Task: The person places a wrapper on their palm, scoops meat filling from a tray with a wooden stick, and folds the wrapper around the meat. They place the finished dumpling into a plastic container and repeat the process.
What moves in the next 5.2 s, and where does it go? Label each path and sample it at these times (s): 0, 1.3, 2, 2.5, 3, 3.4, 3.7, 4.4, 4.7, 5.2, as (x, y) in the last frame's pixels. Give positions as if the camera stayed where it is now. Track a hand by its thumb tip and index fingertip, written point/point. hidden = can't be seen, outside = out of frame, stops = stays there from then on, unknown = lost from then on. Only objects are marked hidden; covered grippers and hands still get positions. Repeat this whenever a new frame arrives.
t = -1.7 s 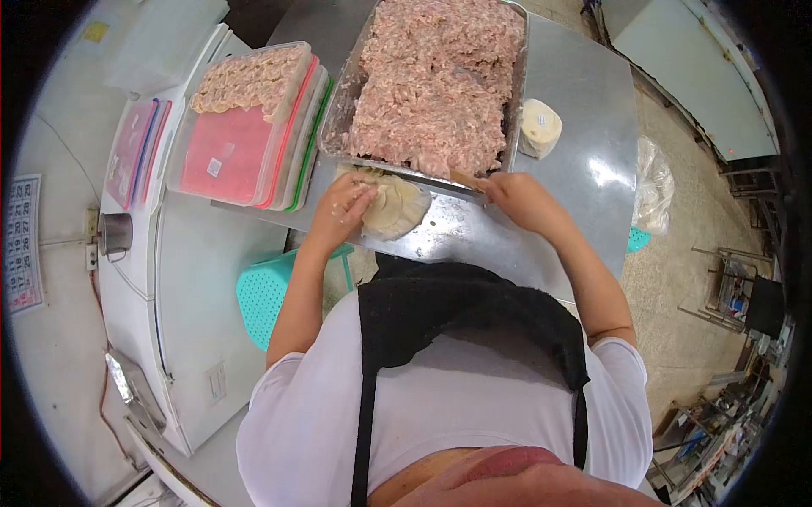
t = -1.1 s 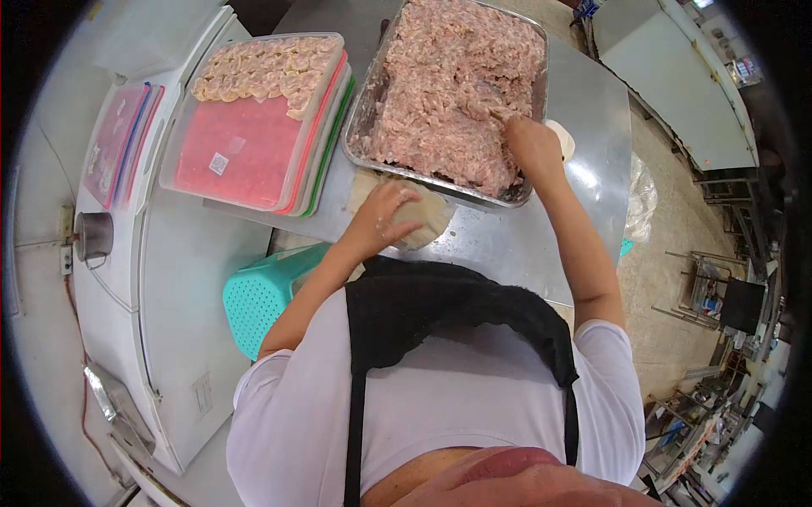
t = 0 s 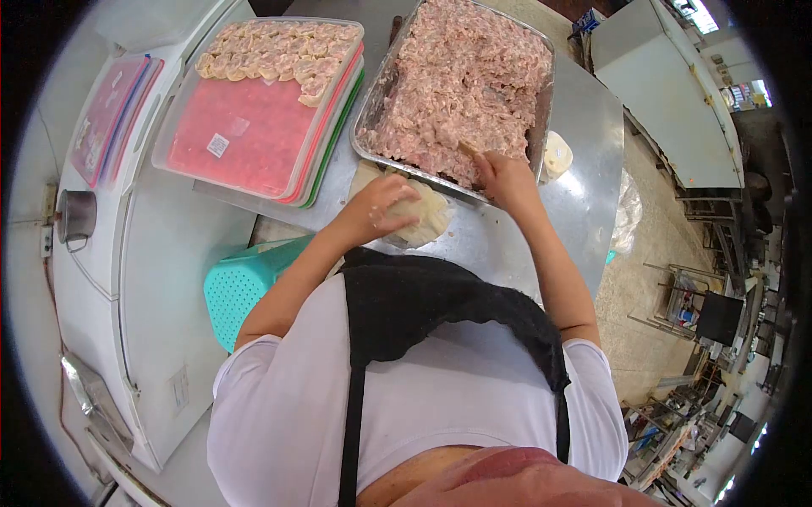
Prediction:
wooden stick: (469, 151) (463, 174) (462, 155) (465, 151) (473, 147) (473, 141) (471, 146) (485, 142) (479, 138) (474, 142)
round dumpling wrapper: hidden (364, 154) (438, 162) (431, 169) (437, 179) (438, 179) (444, 149) (442, 156) (454, 152) (439, 164)
left hand: (410, 208)/(411, 196) (344, 122)/(370, 119) (425, 156)/(444, 147) (425, 154)/(437, 150) (435, 164)/(438, 165) (440, 177)/(442, 171) (426, 152)/(439, 159) (411, 141)/(434, 137) (451, 168)/(448, 149) (432, 148)/(440, 149)
right hand: (480, 154)/(487, 164) (452, 192)/(455, 189) (447, 165)/(442, 168) (450, 163)/(448, 165) (456, 160)/(454, 166) (455, 157)/(457, 158) (449, 161)/(453, 164) (469, 158)/(468, 157) (461, 149)/(461, 156) (456, 161)/(460, 166)

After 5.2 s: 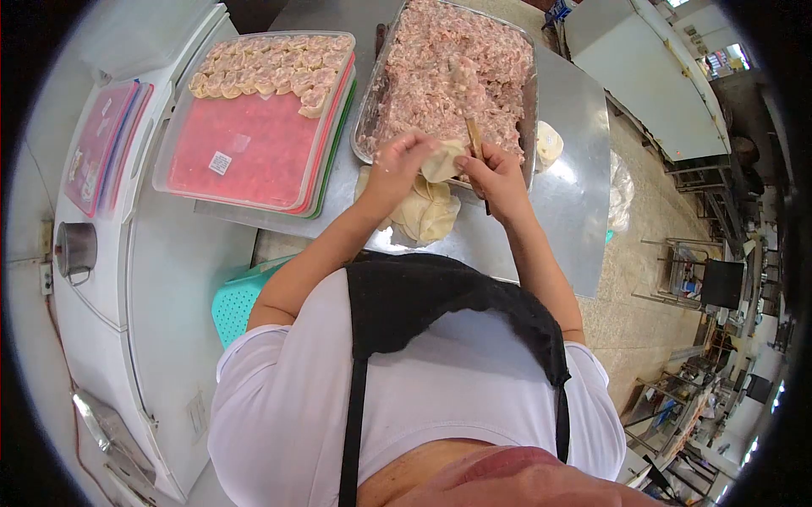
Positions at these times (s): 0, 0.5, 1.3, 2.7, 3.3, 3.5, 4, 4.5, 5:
wooden stick: (475, 137) (494, 156) (471, 121) (515, 145) (527, 162) (508, 160) (349, 149) (472, 182) (521, 162)
round dumpling wrapper: (443, 161) (395, 144) (447, 111) (473, 138) (495, 152) (459, 147) (301, 135) (269, 102) (291, 105)
left hand: (435, 146)/(442, 147) (383, 129)/(394, 120) (410, 70)/(440, 71) (491, 157)/(481, 133) (513, 180)/(516, 124) (471, 172)/(468, 134) (325, 155)/(317, 123) (273, 115)/(269, 78) (302, 115)/(305, 70)
right hand: (459, 156)/(463, 161) (498, 155)/(502, 165) (485, 141)/(482, 129) (547, 158)/(541, 143) (565, 180)/(552, 168) (553, 179)/(550, 165) (386, 180)/(392, 153) (485, 214)/(475, 202) (535, 199)/(518, 202)

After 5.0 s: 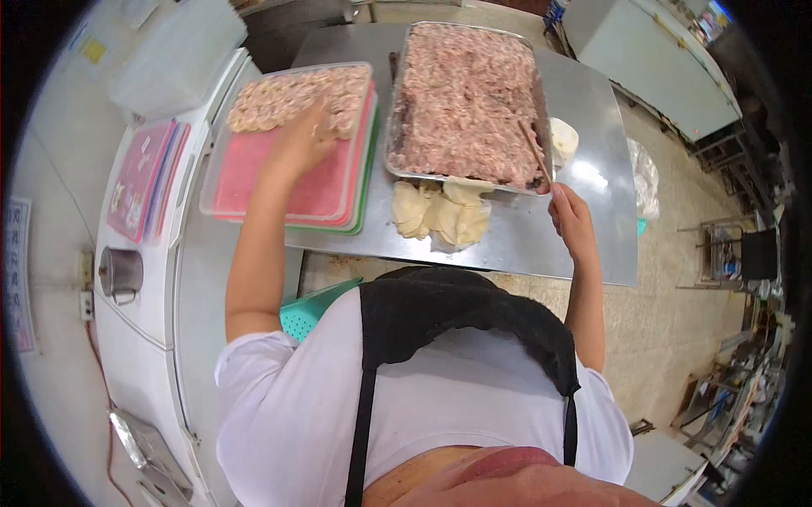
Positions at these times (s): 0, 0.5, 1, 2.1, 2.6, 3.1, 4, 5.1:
wooden stick: (535, 152) (538, 128) (524, 148) (499, 130) (475, 148) (498, 145) (485, 176) (442, 169)
round dumpling wrapper: (467, 190) (473, 187) (440, 181) (421, 196) (440, 164) (440, 188) (428, 189) (401, 214)
left hand: (334, 136)/(331, 97) (480, 188)/(480, 170) (454, 164)/(460, 158) (436, 189)/(432, 178) (430, 160)/(428, 153) (439, 171)/(441, 167) (424, 191)/(422, 180) (400, 221)/(401, 209)
right hand: (555, 184)/(541, 191) (562, 138)/(566, 143) (540, 159)/(539, 159) (526, 143)/(531, 148) (491, 154)/(497, 158) (516, 160)/(518, 160) (501, 175)/(508, 178) (453, 168)/(459, 169)

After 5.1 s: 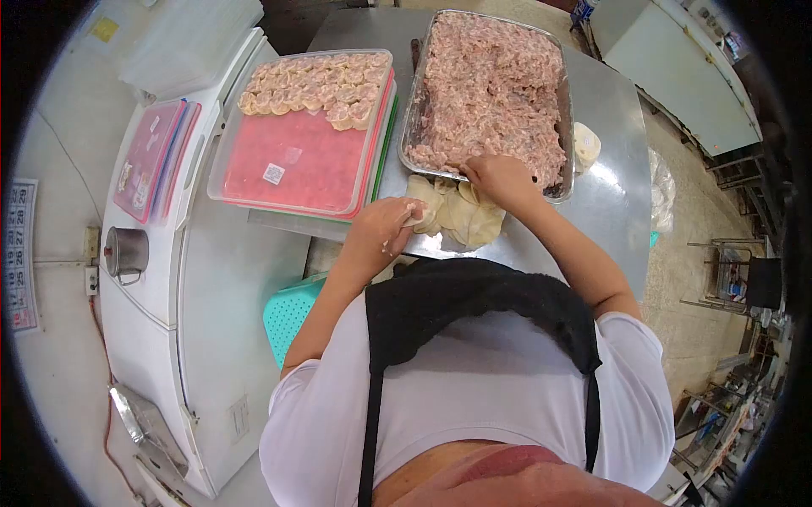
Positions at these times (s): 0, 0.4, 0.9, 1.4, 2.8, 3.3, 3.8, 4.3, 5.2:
wooden stick: (459, 167) (499, 133) (534, 128) (556, 143) (539, 118) (530, 133) (544, 137) (557, 123) (565, 120)
round dumpling wrapper: (414, 212) (422, 175) (419, 190) (425, 164) (501, 117) (505, 121) (503, 128) (531, 105) (521, 115)
left hand: (413, 221)/(414, 210) (405, 155)/(420, 146) (400, 172)/(412, 163) (408, 148)/(421, 139) (462, 98)/(477, 92) (457, 99)/(481, 96) (458, 93)/(488, 92) (532, 118)/(505, 82) (526, 137)/(490, 92)
right hand: (470, 167)/(477, 168) (509, 135)/(509, 137) (551, 140)/(554, 143) (566, 145)/(571, 151) (552, 128)/(543, 131) (558, 148)/(552, 137) (577, 153)/(570, 138) (587, 134)/(579, 141) (589, 132)/(582, 124)

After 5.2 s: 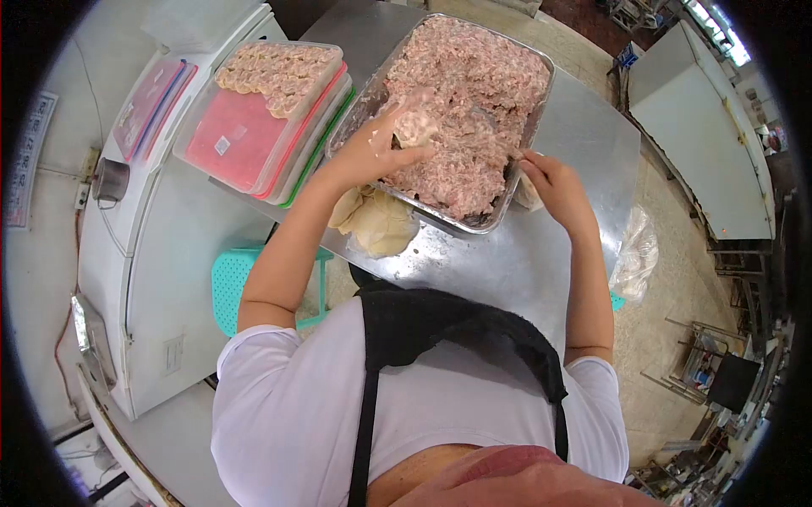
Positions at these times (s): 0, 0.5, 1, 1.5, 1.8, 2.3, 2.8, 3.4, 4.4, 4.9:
wooden stick: (501, 143) (503, 140) (448, 171) (389, 120) (393, 122) (407, 129) (503, 144) (498, 123) (450, 167) (440, 170)
round dumpling wrapper: (414, 127) (420, 125) (398, 152) (242, 134) (211, 119) (249, 107) (241, 109) hidden hidden hidden
round dumpling wrapper: hidden hidden hidden hidden hidden hidden hidden hidden (340, 210) (305, 191)
left hand: (428, 152)/(410, 100) (435, 152)/(433, 114) (425, 175)/(430, 133) (284, 156)/(295, 111) (232, 117)/(227, 89) (268, 108)/(264, 69) (301, 151)/(304, 121) (385, 204)/(380, 196) (330, 207)/(346, 210) (303, 154)/(318, 159)
right hand: (527, 162)/(525, 153) (527, 160)/(523, 148) (475, 191)/(476, 175) (406, 141)/(420, 127) (401, 158)/(399, 155) (418, 167)/(407, 176) (528, 162)/(531, 168) (518, 136)/(519, 138) (458, 175)/(466, 178) (448, 168)/(448, 195)

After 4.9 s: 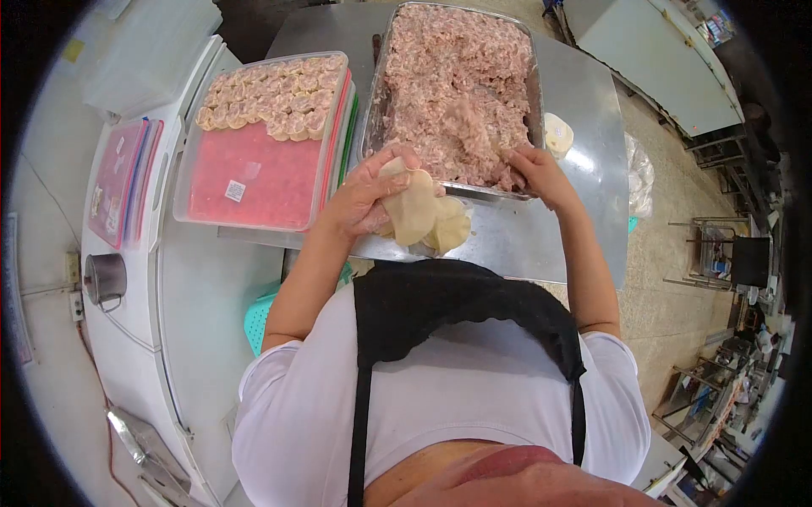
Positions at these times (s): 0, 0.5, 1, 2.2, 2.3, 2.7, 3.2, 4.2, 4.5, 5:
wooden stick: (497, 151) (464, 126) (478, 122) (535, 136) (537, 135) (425, 161) (353, 158) (516, 105) (519, 115) (514, 97)
round dumpling wrapper: (410, 203) (437, 120) (440, 120) (486, 137) (496, 146) (384, 164) (233, 182) (266, 136) hidden hidden
left hand: (393, 164)/(417, 165) (386, 82)/(427, 77) (382, 84)/(429, 86) (491, 154)/(471, 102) (501, 161)/(498, 100) (417, 174)/(406, 143) (273, 193)/(269, 158) (385, 184)/(382, 146) (457, 237)/(456, 219) (432, 207)/(433, 204)
right hand: (506, 147)/(511, 171) (482, 143)/(478, 131) (517, 137)/(515, 130) (567, 147)/(562, 145) (572, 156)/(561, 147) (488, 168)/(483, 148) (390, 183)/(389, 164) (541, 106)/(548, 114) (539, 123)/(540, 126) (548, 108)/(546, 108)

